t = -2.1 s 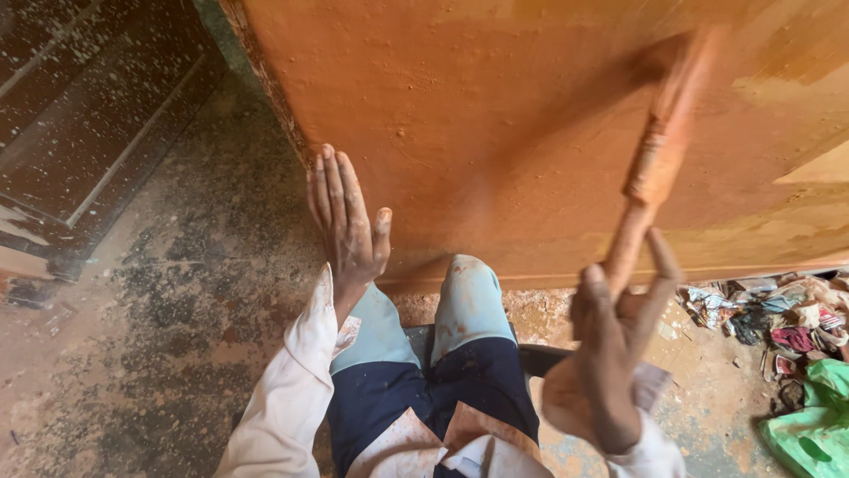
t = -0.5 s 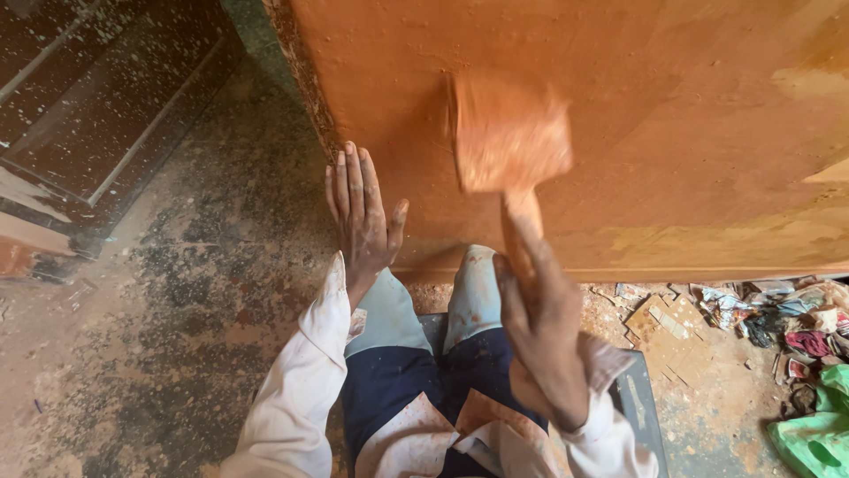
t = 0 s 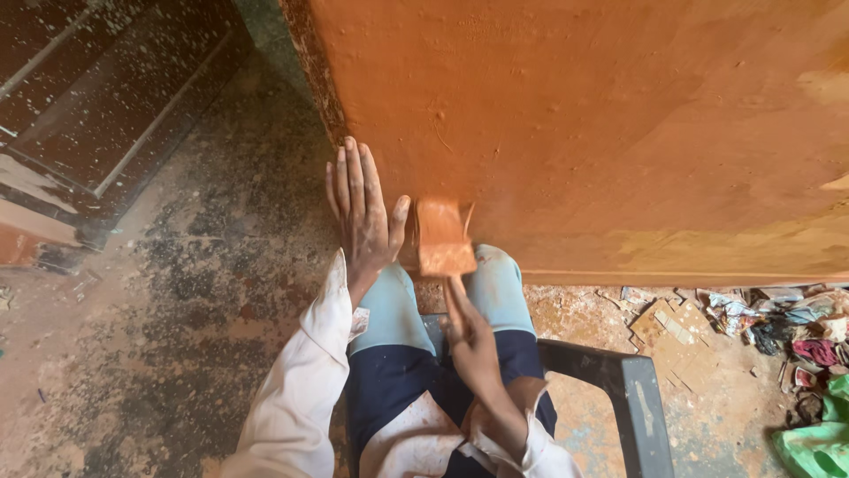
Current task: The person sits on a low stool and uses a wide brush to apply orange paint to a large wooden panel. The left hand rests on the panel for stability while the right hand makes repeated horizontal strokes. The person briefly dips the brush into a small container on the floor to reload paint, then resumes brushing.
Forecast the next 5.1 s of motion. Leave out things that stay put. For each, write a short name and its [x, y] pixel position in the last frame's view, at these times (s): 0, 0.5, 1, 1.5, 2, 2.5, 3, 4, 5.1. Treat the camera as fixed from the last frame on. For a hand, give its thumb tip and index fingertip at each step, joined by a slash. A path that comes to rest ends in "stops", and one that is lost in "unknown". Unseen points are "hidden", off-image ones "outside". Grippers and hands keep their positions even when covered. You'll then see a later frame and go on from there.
wide paintbrush: [447, 260] [509, 134] [427, 268] [448, 116] [456, 217] [617, 244] [462, 251] [601, 230] [617, 264]
left hand: [404, 195]/[362, 144] [395, 191]/[351, 143] [380, 192]/[334, 145] [345, 187]/[294, 144] [307, 177]/[263, 148] [369, 196]/[324, 159] [369, 197]/[323, 160] [381, 202]/[336, 162] [397, 207]/[354, 167]
right hand: [448, 319]/[452, 274] [482, 265]/[512, 203] [423, 318]/[436, 282] [446, 250]/[484, 187] [452, 282]/[470, 267] [575, 278]/[572, 268] [482, 311]/[469, 299] [573, 272]/[573, 257] [583, 275]/[585, 274]

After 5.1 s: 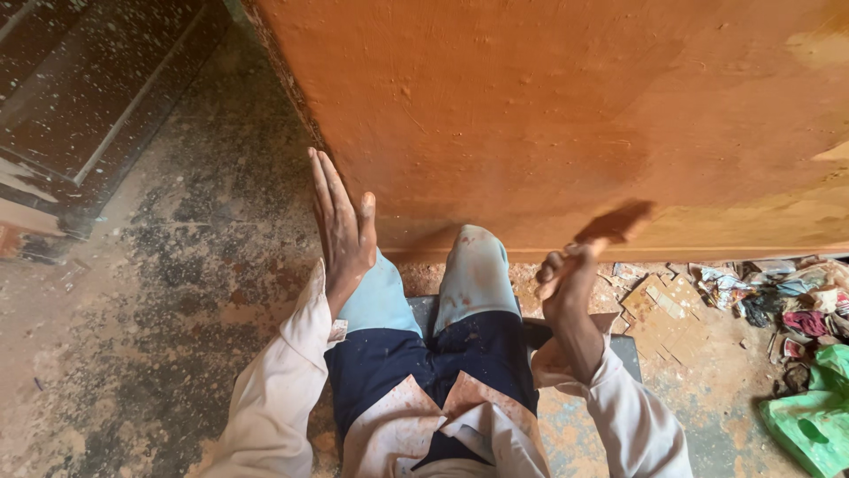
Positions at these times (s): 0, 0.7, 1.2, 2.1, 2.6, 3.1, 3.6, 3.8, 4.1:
wide paintbrush: [600, 239] [581, 232] [463, 235] [596, 216] [482, 221] [663, 223] [561, 221] [688, 225] [652, 227]
left hand: [366, 194]/[319, 155] [401, 210]/[351, 168] [405, 212]/[354, 169] [382, 200]/[327, 161] [384, 199]/[331, 153] [387, 200]/[333, 152] [391, 200]/[340, 153] [393, 201]/[344, 153] [397, 203]/[348, 152]
right hand: [566, 252]/[568, 251] [533, 255]/[527, 254] [467, 284]/[464, 281] [565, 248]/[559, 242] [496, 284]/[489, 271] [614, 233]/[615, 233] [565, 264]/[554, 246] [659, 259]/[657, 248] [635, 259]/[631, 253]

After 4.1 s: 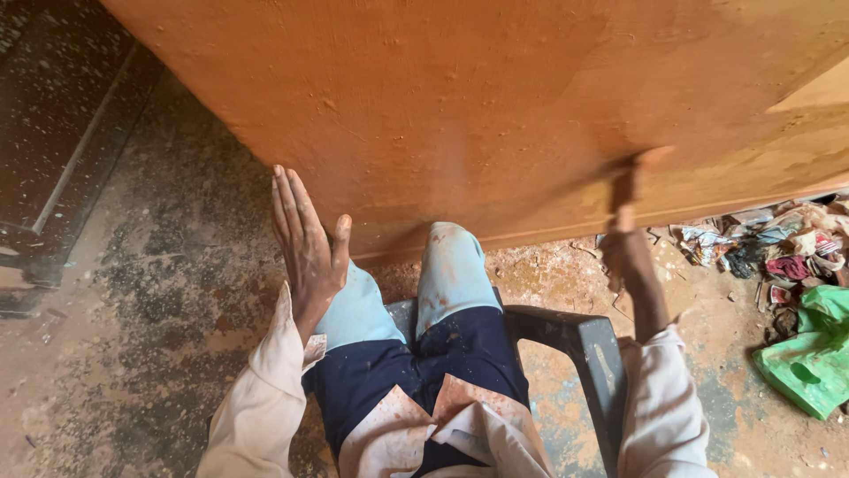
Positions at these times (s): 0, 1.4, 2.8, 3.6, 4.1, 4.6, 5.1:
wide paintbrush: [624, 202] [434, 236] [459, 189] [403, 175] [386, 274] [547, 238] [465, 209]
left hand: [347, 217]/[288, 172] [339, 214]/[274, 175] [329, 215]/[264, 172] [307, 212]/[245, 171] [298, 211]/[239, 171] [303, 209]/[245, 173] [333, 211]/[278, 176]
right hand: [611, 237]/[607, 230] [458, 274]/[450, 267] [434, 246]/[455, 227] [389, 262]/[413, 214] [398, 321]/[399, 282] [510, 271]/[555, 241] [450, 270]/[460, 231]

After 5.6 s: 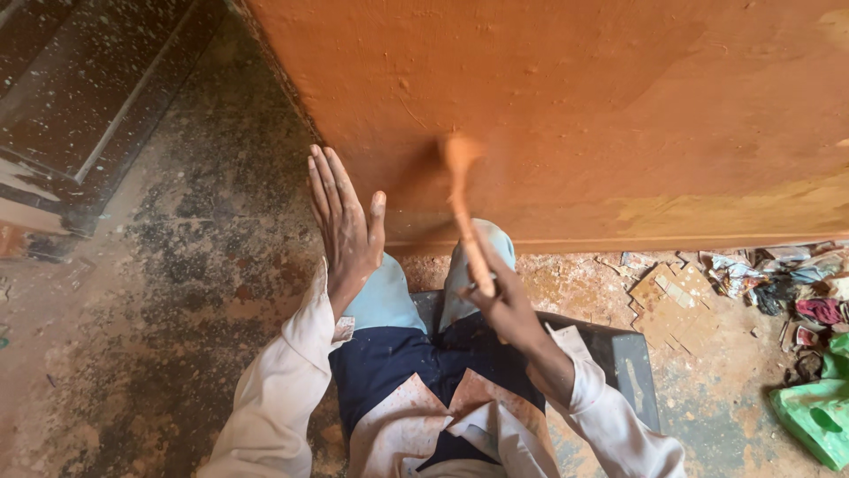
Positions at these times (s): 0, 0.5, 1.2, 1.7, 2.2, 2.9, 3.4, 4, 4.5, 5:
wide paintbrush: [460, 206] [606, 221] [582, 235] [563, 214] [447, 227] [437, 221] [569, 200] [429, 212] [403, 209] [571, 220]
left hand: [382, 193]/[326, 151] [397, 202]/[349, 154] [393, 202]/[343, 156] [391, 201]/[342, 154] [390, 199]/[341, 152] [392, 200]/[343, 154] [386, 197]/[342, 148] [372, 188]/[324, 143] [350, 178]/[299, 137] [359, 185]/[314, 141]
right hand: [469, 289]/[480, 227] [552, 253]/[615, 220] [538, 264]/[585, 232] [527, 269]/[573, 220] [470, 307]/[465, 245] [457, 305]/[454, 236] [510, 263]/[570, 226] [429, 278]/[432, 222] [396, 272]/[404, 213] [557, 255]/[581, 226]

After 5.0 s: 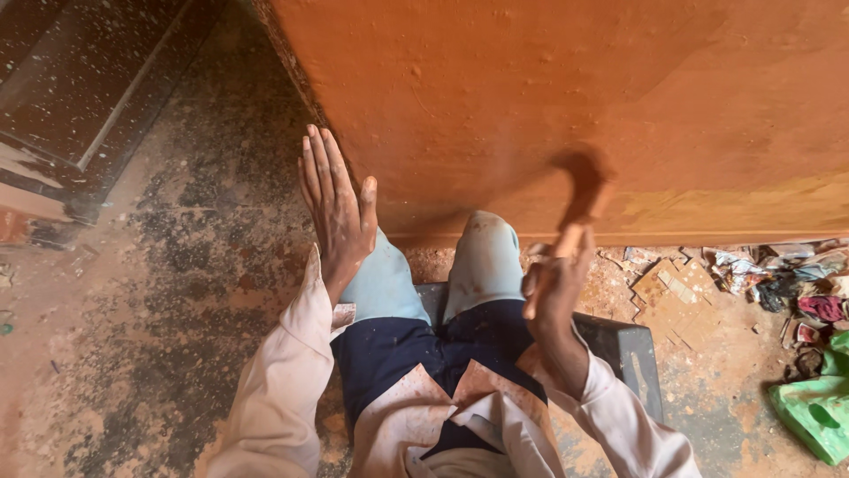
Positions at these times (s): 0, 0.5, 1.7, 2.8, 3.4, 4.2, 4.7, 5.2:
wide paintbrush: [580, 216] [434, 225] [618, 215] [469, 211] [504, 208] [491, 219] [628, 214] [534, 204]
left hand: [369, 177]/[324, 132] [394, 194]/[351, 142] [400, 191]/[357, 143] stops
right hand: [565, 251]/[590, 223] [454, 288]/[460, 229] [579, 244]/[628, 219] [491, 285]/[493, 226] [505, 274]/[516, 224] [488, 274]/[502, 232] [582, 238]/[628, 213] [520, 268]/[548, 216]

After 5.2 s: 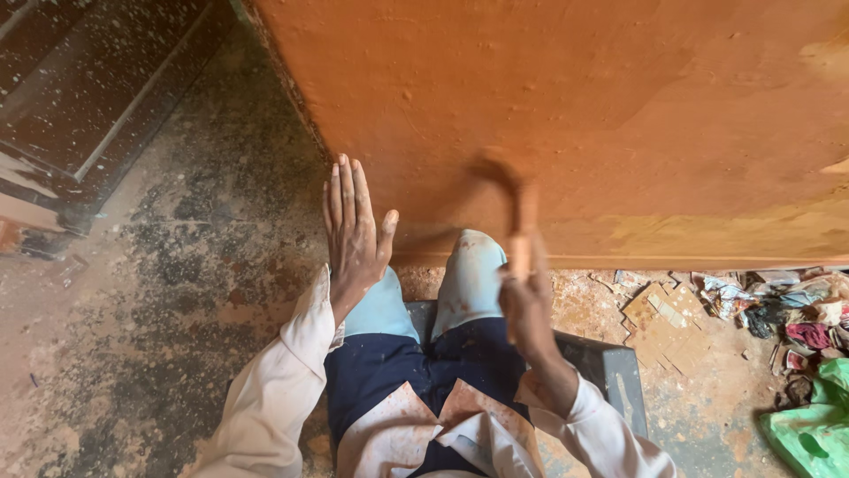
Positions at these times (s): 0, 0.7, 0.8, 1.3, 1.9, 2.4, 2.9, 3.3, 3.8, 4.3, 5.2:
wide paintbrush: [523, 223] [473, 225] [528, 219] [503, 226] [550, 241] [442, 254] [443, 176] [411, 245] [354, 179] [415, 255] [429, 224]
left hand: [395, 212]/[353, 163] [393, 210]/[352, 163] [394, 211]/[353, 164] [394, 211]/[354, 164] [387, 209]/[343, 162] [380, 206]/[338, 161] [371, 200]/[326, 157] [351, 192]/[304, 149] [296, 181]/[244, 154] [298, 175]/[253, 149] [319, 180]/[273, 148]
right hand: [509, 286]/[537, 235] [484, 292]/[493, 243] [513, 276]/[539, 235] [501, 289]/[510, 238] [507, 275]/[552, 248] [440, 311]/[439, 270] [425, 273]/[437, 222] [401, 288]/[405, 258] [347, 275]/[354, 224] [415, 314]/[432, 295] [445, 283]/[438, 282]

